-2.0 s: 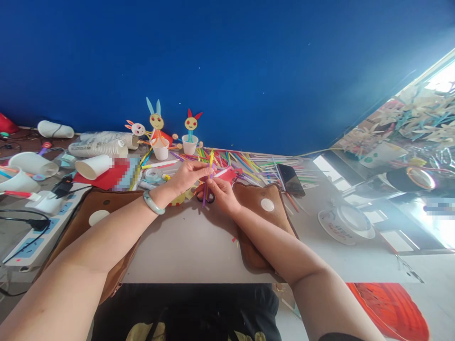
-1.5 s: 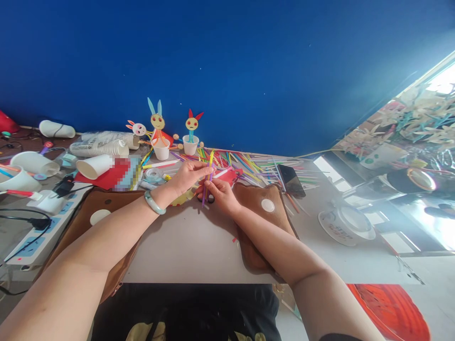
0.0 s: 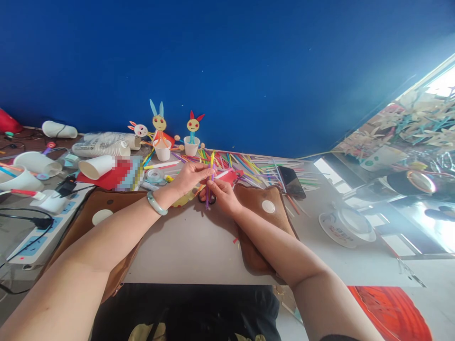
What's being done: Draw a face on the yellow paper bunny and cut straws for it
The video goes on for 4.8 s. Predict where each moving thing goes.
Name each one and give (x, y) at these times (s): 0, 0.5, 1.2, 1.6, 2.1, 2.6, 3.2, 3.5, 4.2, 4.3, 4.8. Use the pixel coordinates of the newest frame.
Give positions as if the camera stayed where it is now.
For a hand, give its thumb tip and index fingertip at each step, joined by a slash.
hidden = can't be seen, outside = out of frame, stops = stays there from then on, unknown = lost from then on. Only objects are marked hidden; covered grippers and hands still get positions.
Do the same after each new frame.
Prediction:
bunch of purple and yellow straws: (210, 177) (210, 177) (212, 176) (212, 177) (208, 165) (208, 165) (214, 178) (214, 180) (214, 182) stops
left hand: (216, 171)/(212, 178) (215, 170)/(213, 176) (219, 172)/(217, 182) (219, 172)/(221, 177) (212, 160)/(215, 165) (211, 161)/(213, 165) (223, 175)/(224, 176) (222, 176)/(224, 177) (222, 177)/(224, 179) (222, 177)/(225, 179) (222, 181)/(223, 185)
right hand: (208, 180)/(202, 185) (208, 180)/(203, 187) (210, 179)/(205, 187) (209, 179)/(202, 187) (204, 183)/(202, 191) (202, 186)/(201, 195) (223, 167)/(220, 168) (221, 169)/(220, 169) (220, 171)/(220, 170) (219, 171)/(219, 170) (217, 174)/(222, 179)

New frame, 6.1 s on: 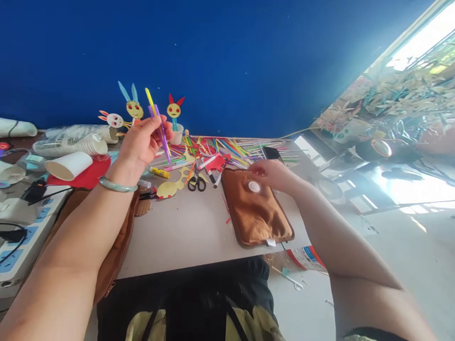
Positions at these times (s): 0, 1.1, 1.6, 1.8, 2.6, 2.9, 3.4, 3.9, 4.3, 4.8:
bunch of purple and yellow straws: (159, 124) (158, 128) (174, 142) (190, 157) (189, 159) (189, 156) (174, 140) stops
roll of clear tape: hidden hidden (200, 157) (208, 159) (207, 160) (203, 160) (181, 141) (173, 142) (172, 143) (168, 145)
red and black utility knife: (147, 196) (147, 196) (147, 196) (147, 196) (147, 196) (147, 196) (147, 196) (155, 196) (156, 200) (150, 207)
yellow paper bunny head with red ears: (166, 189) (166, 189) (166, 189) (166, 189) (166, 189) (166, 189) (165, 202) (165, 209) (165, 215) (159, 227)
left hand: (159, 118)/(164, 119) (159, 115)/(164, 119) (178, 132)/(182, 136) (193, 152)/(197, 155) (193, 156)/(197, 159) (192, 153)/(195, 156) (176, 133)/(181, 137) stops
right hand: (249, 175)/(246, 173) (146, 160)/(151, 160) (209, 159)/(201, 156) (212, 162)/(207, 161) (209, 165)/(202, 166) (205, 167)/(200, 161) (171, 198)/(170, 202) (164, 198)/(166, 192) (163, 206)/(162, 198) (161, 226)/(163, 212)

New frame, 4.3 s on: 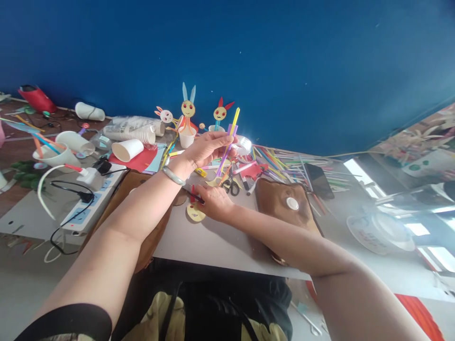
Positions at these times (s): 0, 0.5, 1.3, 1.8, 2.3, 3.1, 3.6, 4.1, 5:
bunch of purple and yellow straws: (229, 142) (228, 143) (229, 142) (228, 144) (229, 146) (232, 159) (233, 162) (239, 170) (241, 169)
roll of clear tape: (242, 146) (241, 145) (241, 146) (241, 147) (242, 149) (242, 160) (241, 165) (250, 169) (253, 167)
yellow paper bunny head with red ears: (196, 211) (191, 221) (199, 206) (195, 205) (198, 207) stops
left hand: (233, 136)/(235, 141) (233, 136)/(236, 140) (234, 136)/(236, 140) (235, 137)/(235, 143) (236, 140)/(236, 144) (241, 155)/(239, 157) (243, 158)/(239, 160) (247, 163)/(245, 166) (246, 169)/(245, 175)
right hand: (197, 202)/(196, 195) (194, 221)/(196, 208) (206, 203)/(194, 198) (198, 203)/(193, 199) (200, 198)/(198, 191) (194, 297)/(190, 290) (251, 223)/(253, 227) (249, 174)/(251, 171) (255, 176)/(260, 169)

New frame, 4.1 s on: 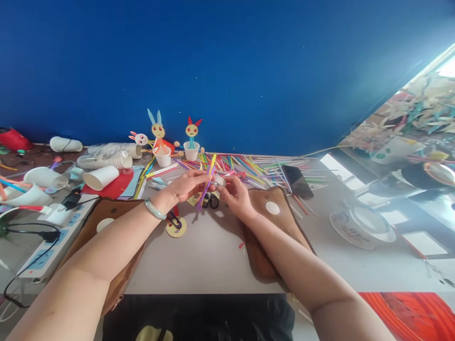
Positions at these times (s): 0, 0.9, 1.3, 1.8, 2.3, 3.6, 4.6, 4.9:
bunch of purple and yellow straws: (207, 184) (205, 183) (207, 184) (211, 187) (211, 193) (212, 184) (208, 180) (207, 178)
roll of clear tape: (218, 181) (217, 179) (219, 181) (220, 180) (220, 179) (220, 179) (218, 171) (217, 166)
left hand: (212, 176)/(213, 179) (209, 183)/(211, 188) (210, 186)/(212, 191) (215, 193)/(214, 195) (216, 197)/(214, 199) (218, 190)/(219, 193) (217, 182)/(216, 186) (213, 178)/(213, 181)
right hand: (217, 186)/(222, 183) (222, 188)/(227, 180) (224, 187)/(228, 180) (226, 184)/(227, 185) (229, 181)/(231, 184) (236, 179)/(237, 183) (232, 186)/(232, 188) (236, 184)/(238, 182)

